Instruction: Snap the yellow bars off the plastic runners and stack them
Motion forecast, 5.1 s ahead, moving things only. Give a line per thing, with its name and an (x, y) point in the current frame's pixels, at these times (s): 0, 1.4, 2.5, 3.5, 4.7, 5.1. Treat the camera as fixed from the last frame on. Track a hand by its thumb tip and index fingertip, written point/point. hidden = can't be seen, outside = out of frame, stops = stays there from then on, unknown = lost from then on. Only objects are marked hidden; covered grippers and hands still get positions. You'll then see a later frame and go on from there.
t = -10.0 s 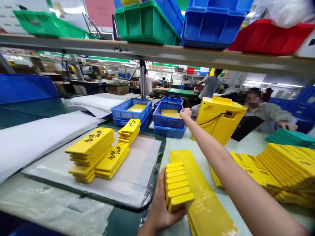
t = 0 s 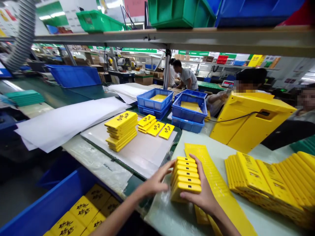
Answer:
stack of yellow bars with black ports: (186, 178) (187, 176) (191, 184) (188, 177) (188, 173) (189, 170)
yellow sticker sheet: (217, 184) (217, 184) (212, 176) (221, 180) stops
left hand: (175, 178)/(177, 159) (155, 122)/(150, 117) (197, 204)/(187, 164) (166, 138)/(168, 129) unknown
right hand: (179, 195)/(189, 155) (178, 195)/(190, 156) (222, 198)/(219, 197) (180, 195)/(191, 156) (180, 189)/(198, 156) (197, 199)/(202, 170)

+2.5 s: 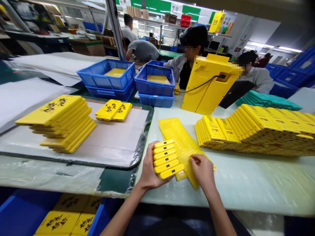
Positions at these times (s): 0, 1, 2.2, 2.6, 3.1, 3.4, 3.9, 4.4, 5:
stack of yellow bars with black ports: (166, 159) (162, 154) (163, 150) (163, 147) stops
yellow sticker sheet: (185, 144) (191, 147) (191, 147) (191, 147) (186, 142) (187, 143) (186, 144) (186, 143) (183, 149)
left hand: (173, 173)/(159, 143) (134, 123)/(136, 112) unknown
right hand: (194, 158)/(192, 158) (157, 174)/(163, 134) (156, 168)/(170, 132) (174, 169)/(175, 143) (190, 158)/(189, 158) (189, 160)/(189, 160) (192, 159)/(193, 155) (190, 161)/(189, 154) (188, 155)/(188, 153)

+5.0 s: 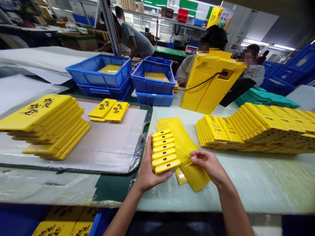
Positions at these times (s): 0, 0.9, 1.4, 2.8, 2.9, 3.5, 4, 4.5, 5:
yellow sticker sheet: (186, 152) (188, 177) stops
thin yellow sticker strip: hidden (167, 132) (160, 132) (159, 131) (159, 131) (165, 129) (162, 129) (158, 130) (156, 128)
left hand: (173, 172)/(152, 134) (173, 176)/(151, 136) (174, 176)/(150, 137) (175, 178)/(155, 137) (175, 178)/(154, 137) (173, 176)/(145, 137) (174, 177)/(153, 138) (173, 175)/(156, 137) (173, 174)/(157, 137)
right hand: (190, 158)/(190, 155) (171, 124)/(174, 118) (163, 127)/(167, 122) (161, 135)/(162, 127) (162, 136)/(162, 129) (169, 126)/(171, 128) (165, 122)/(167, 124) (160, 127)/(162, 129) (155, 119)/(154, 121)

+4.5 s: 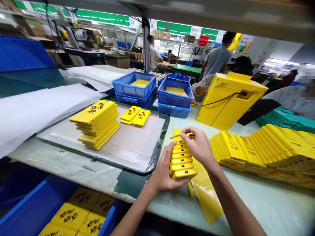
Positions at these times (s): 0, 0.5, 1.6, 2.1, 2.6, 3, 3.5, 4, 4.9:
thin yellow sticker strip: (178, 136) (177, 135) (172, 139) (181, 128) (182, 113) (177, 107) (171, 107) (177, 108) (197, 124)
left hand: (188, 181)/(176, 142) (188, 180)/(177, 142) (186, 179)/(161, 141) (187, 178)/(162, 139) (189, 185)/(165, 141) (188, 185)/(166, 142) (189, 185)/(168, 142) (188, 186)/(169, 141) (189, 183)/(170, 140)
right hand: (180, 134)/(181, 136) (178, 127)/(176, 128) (173, 143)/(179, 122) (179, 131)/(186, 110) (187, 140)/(184, 114) (181, 140)/(180, 112) (181, 141)/(175, 113) (179, 141)/(178, 113) (198, 131)/(199, 132)

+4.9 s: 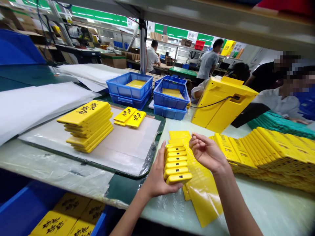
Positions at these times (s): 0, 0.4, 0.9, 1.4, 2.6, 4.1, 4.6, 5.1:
yellow sticker sheet: (201, 184) (201, 184) (201, 184) (201, 184) (201, 184) (200, 177) (196, 174) (196, 174)
thin yellow sticker strip: (192, 127) (204, 137) (167, 130) (175, 141) (175, 146) hidden hidden hidden
right hand: (193, 134)/(194, 135) (198, 142)/(198, 145) (171, 145)/(173, 118) (180, 142)/(182, 132) (179, 148)/(182, 140) (213, 168)/(209, 169) (207, 173)/(204, 172) (205, 174)/(204, 175)

